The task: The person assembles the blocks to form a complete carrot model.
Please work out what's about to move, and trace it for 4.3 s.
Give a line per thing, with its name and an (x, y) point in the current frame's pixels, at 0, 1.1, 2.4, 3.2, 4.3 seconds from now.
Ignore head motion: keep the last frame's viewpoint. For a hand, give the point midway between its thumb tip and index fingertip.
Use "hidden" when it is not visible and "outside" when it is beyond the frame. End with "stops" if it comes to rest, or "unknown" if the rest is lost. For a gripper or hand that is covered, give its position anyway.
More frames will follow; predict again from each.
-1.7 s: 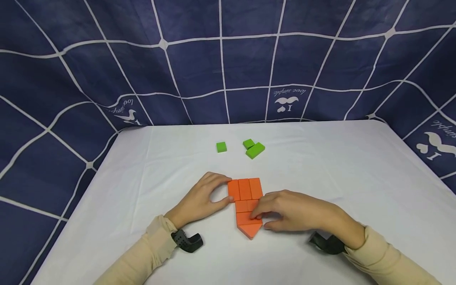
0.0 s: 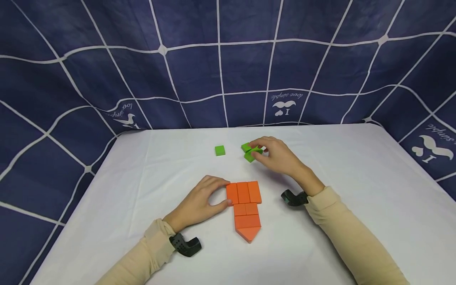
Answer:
green rectangular block: (254, 154) (253, 156) (244, 169) (240, 177) (240, 177)
right hand: (248, 150) (256, 154) (248, 169) (245, 176) (249, 162)

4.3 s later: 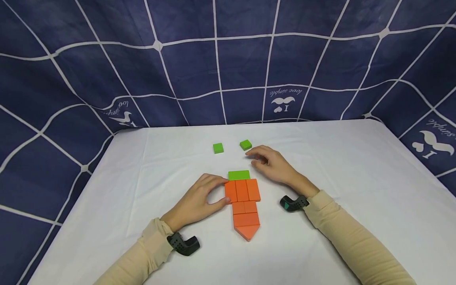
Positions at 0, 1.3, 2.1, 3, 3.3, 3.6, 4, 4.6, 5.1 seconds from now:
small green square block: (246, 145) (246, 145) (246, 145) (246, 145) (246, 145) (246, 145) (245, 145) (249, 156) (250, 164)

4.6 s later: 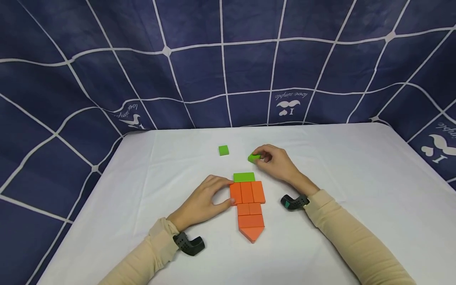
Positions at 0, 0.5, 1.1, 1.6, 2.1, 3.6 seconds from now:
small green square block: (254, 158) (255, 166) (255, 168) stops
small green square block: (224, 150) (224, 150) (224, 150) (224, 150) (223, 150) (231, 169)
right hand: (253, 158) (253, 167) (251, 171) (244, 155) (224, 147) (230, 169)

